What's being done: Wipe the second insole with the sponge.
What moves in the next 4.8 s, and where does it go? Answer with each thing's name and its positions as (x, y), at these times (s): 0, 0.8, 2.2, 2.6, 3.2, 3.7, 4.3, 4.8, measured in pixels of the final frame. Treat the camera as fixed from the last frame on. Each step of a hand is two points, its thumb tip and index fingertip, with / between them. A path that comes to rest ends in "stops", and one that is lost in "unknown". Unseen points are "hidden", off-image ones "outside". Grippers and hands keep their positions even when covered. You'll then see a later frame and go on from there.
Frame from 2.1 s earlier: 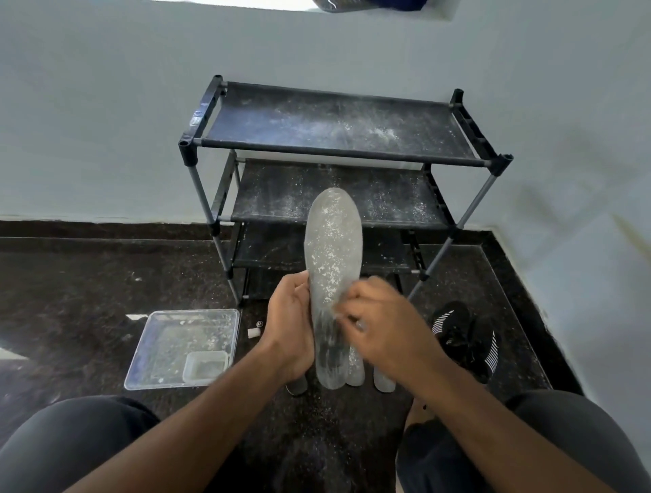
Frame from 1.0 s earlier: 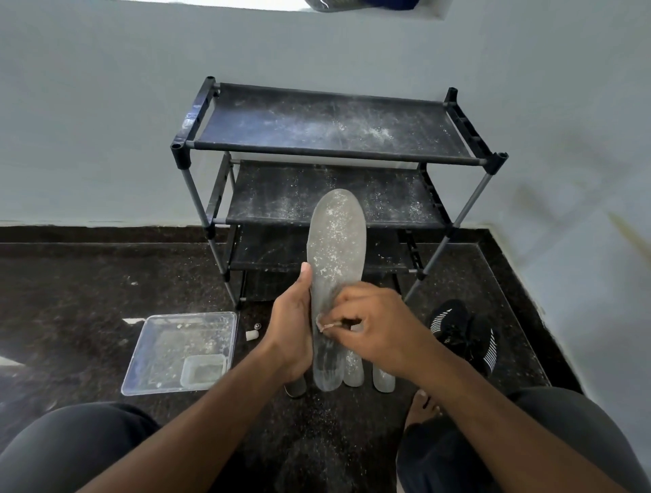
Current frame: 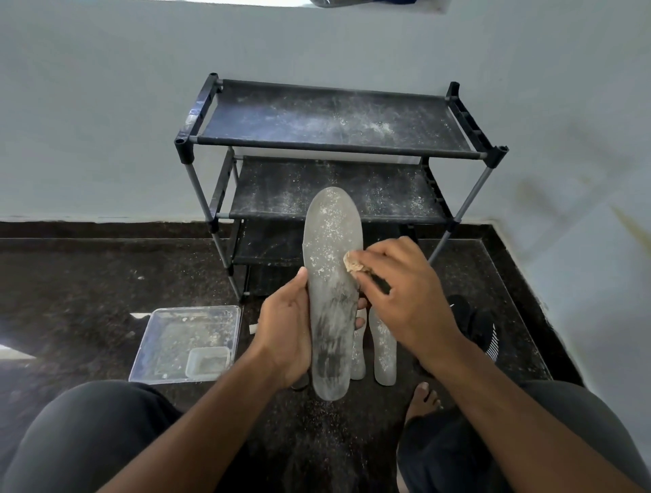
gray shoe insole: (333, 292) (325, 285) (334, 306) (323, 290) (321, 282) (306, 273) (318, 283) (319, 284)
small beige sponge piece: (353, 261) (318, 292) (323, 275) (313, 313) (315, 290) (317, 344) (315, 302) (319, 291)
left hand: (305, 269)/(345, 269) (296, 263)/(338, 268) (312, 273)/(348, 276) (297, 268)/(336, 270) (289, 261)/(332, 266) (270, 254)/(317, 260) (285, 258)/(330, 266) (290, 255)/(338, 268)
right hand: (357, 269)/(354, 255) (324, 295)/(324, 287) (327, 280)/(324, 277) (314, 308)/(313, 310) (315, 298)/(313, 296) (315, 339)/(315, 342) (318, 305)/(314, 301) (322, 291)/(320, 289)

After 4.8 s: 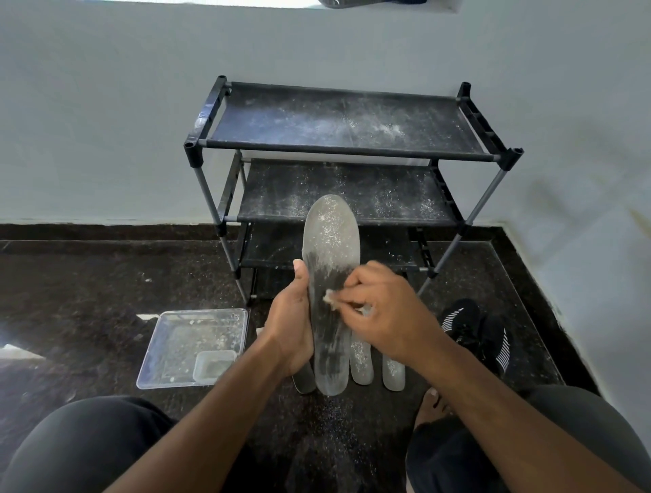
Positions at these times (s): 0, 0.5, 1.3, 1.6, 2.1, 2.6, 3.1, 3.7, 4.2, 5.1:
gray shoe insole: (330, 290) (336, 302) (340, 311) (341, 311) (347, 318) (341, 322) (351, 325) (352, 325) (352, 327) (341, 319)
small beige sponge piece: (331, 298) (354, 265) (355, 258) (359, 251) (358, 257) (334, 277) (373, 238) (367, 243) (367, 240) (364, 266)
left hand: (300, 261)/(349, 273) (306, 270)/(352, 282) (308, 266)/(357, 280) (311, 266)/(360, 279) (318, 273)/(364, 284) (323, 273)/(364, 283) (328, 276)/(373, 294) (329, 276)/(372, 293) (332, 279)/(374, 296) (321, 268)/(368, 284)
right hand: (334, 298)/(331, 295) (360, 270)/(358, 258) (360, 266)/(358, 251) (366, 260)/(364, 247) (360, 264)/(359, 253) (340, 281)/(338, 275) (379, 245)/(381, 232) (374, 248)/(376, 235) (373, 250)/(374, 237) (374, 263)/(368, 257)

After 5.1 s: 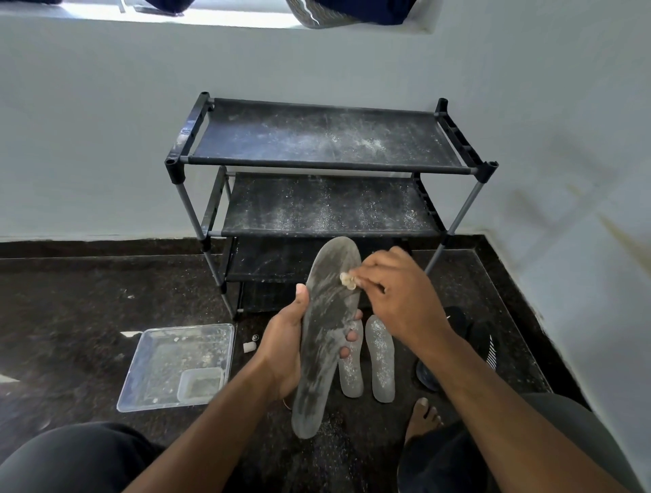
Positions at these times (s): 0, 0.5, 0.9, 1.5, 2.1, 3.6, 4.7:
gray shoe insole: (325, 334) (334, 339) (335, 341) (315, 325) (332, 336) (324, 336) (331, 343)
small beige sponge piece: (348, 280) (358, 257) (356, 260) (329, 299) (346, 266) (321, 289) (336, 266)
left hand: (304, 283)/(353, 298) (312, 287)/(358, 303) (315, 287)/(360, 303) (288, 278)/(335, 289) (305, 284)/(346, 301) (306, 284)/(348, 295) (318, 290)/(353, 304)
right hand: (357, 276)/(351, 270) (369, 258)/(367, 249) (365, 259)/(363, 251) (337, 297)/(330, 294) (354, 264)/(353, 255) (328, 288)/(324, 279) (341, 270)/(340, 263)

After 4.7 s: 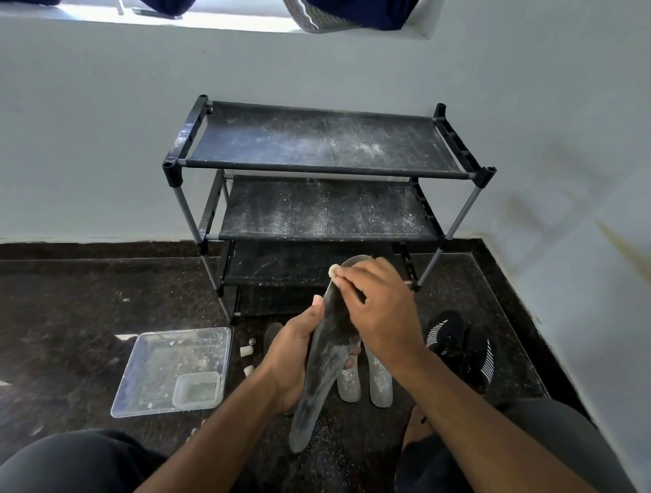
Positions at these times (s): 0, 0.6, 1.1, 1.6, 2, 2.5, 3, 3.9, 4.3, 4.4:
gray shoe insole: (330, 349) (328, 346) (326, 344) (323, 342) (318, 343) (311, 337) (314, 342) (329, 347) stops
small beige sponge piece: (335, 271) (356, 256) (363, 254) (363, 267) (356, 278) (344, 296) (326, 305) (331, 277) (316, 296) (322, 289)
left hand: (317, 295)/(351, 309) (315, 292)/(350, 311) (313, 291)/(346, 310) (310, 290)/(345, 308) (307, 292)/(340, 307) (294, 286)/(335, 305) (298, 288)/(335, 304) (309, 294)/(346, 306) (310, 293)/(346, 300) (314, 297)/(349, 303)
right hand: (339, 275)/(339, 268) (360, 260)/(363, 254) (365, 257)/(368, 251) (365, 268)/(365, 264) (357, 276)/(355, 272) (345, 292)/(343, 291) (329, 302)/(326, 305) (336, 281)/(335, 275) (323, 294)/(320, 294) (328, 290)/(326, 290)

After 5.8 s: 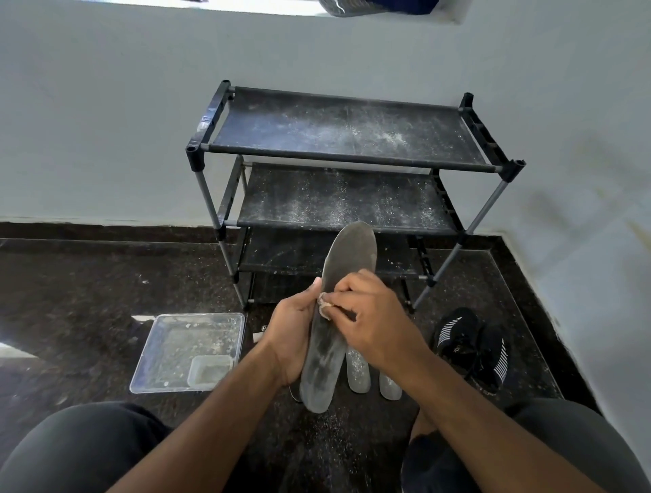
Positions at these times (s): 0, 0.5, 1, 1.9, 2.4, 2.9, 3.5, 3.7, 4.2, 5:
gray shoe insole: (333, 319) (332, 314) (328, 297) (332, 289) (339, 294) (325, 281) (329, 285) (330, 286) (329, 285) (320, 277)
small beige sponge piece: (323, 304) (322, 300) (330, 291) (334, 286) (350, 274) (332, 302) (337, 289) (346, 280) (336, 291) (329, 301)
left hand: (321, 281)/(357, 292) (321, 279)/(358, 290) (310, 268)/(351, 282) (307, 268)/(349, 278) (315, 272)/(353, 284) (296, 264)/(334, 272) (303, 265)/(334, 269) (305, 267)/(336, 270) (303, 266)/(334, 269) (292, 262)/(324, 271)
right hand: (324, 303)/(324, 299) (323, 296)/(323, 292) (328, 291)/(330, 284) (331, 285)/(335, 289) (349, 275)/(351, 271) (329, 300)/(335, 302) (333, 288)/(338, 296) (343, 278)/(348, 282) (333, 287)/(343, 302) (325, 300)/(336, 313)

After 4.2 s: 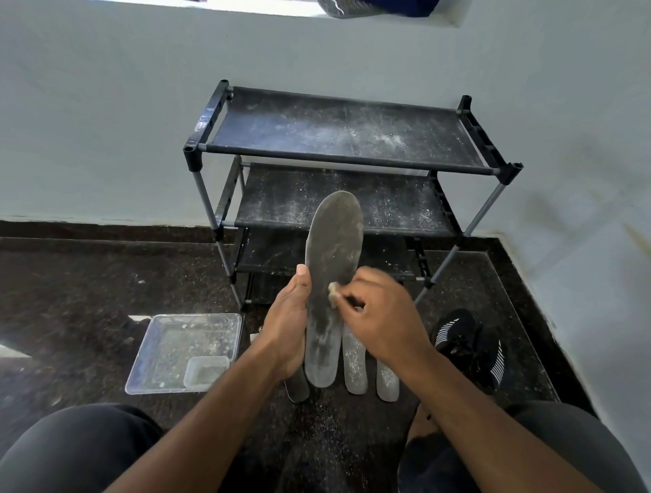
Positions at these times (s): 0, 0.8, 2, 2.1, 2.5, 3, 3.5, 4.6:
gray shoe insole: (327, 287) (318, 278) (320, 279) (321, 277) (330, 275) (331, 265) (341, 274) (338, 268)
small beige sponge piece: (334, 293) (327, 303) (324, 303) (329, 292) (339, 284) (340, 281) (331, 290) (320, 295)
left hand: (301, 267)/(332, 271) (290, 263)/(322, 272) (290, 263)/(323, 272) (290, 263)/(324, 271) (307, 273)/(345, 282) (307, 273)/(339, 279) (322, 281)/(355, 290) (315, 273)/(354, 282)
right hand: (331, 289)/(341, 304) (323, 302)/(334, 314) (322, 299)/(327, 303) (328, 290)/(333, 294) (338, 285)/(341, 280) (339, 281)/(342, 280) (329, 286)/(331, 293) (320, 293)/(321, 296)

